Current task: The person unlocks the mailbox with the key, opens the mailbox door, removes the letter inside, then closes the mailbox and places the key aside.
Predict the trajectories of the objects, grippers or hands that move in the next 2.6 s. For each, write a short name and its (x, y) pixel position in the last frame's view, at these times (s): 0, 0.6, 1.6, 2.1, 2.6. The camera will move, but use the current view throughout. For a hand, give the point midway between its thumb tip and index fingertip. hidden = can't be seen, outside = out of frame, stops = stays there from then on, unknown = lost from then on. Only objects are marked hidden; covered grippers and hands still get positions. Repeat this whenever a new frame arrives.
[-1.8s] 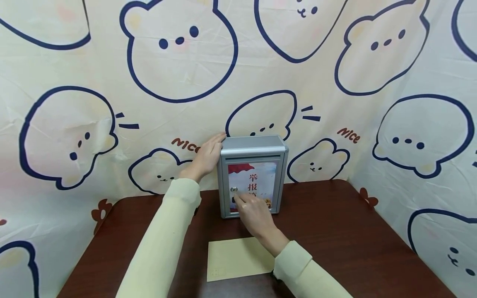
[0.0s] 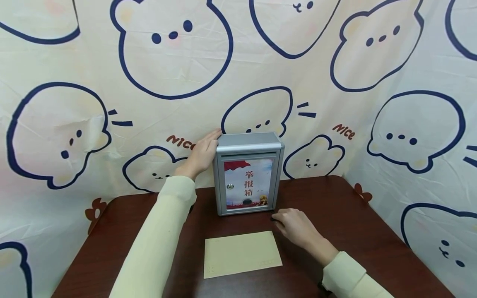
small key with black head: (273, 219) (278, 236) (283, 242) stops
right hand: (268, 221) (276, 238) (281, 242) (282, 241) (288, 228)

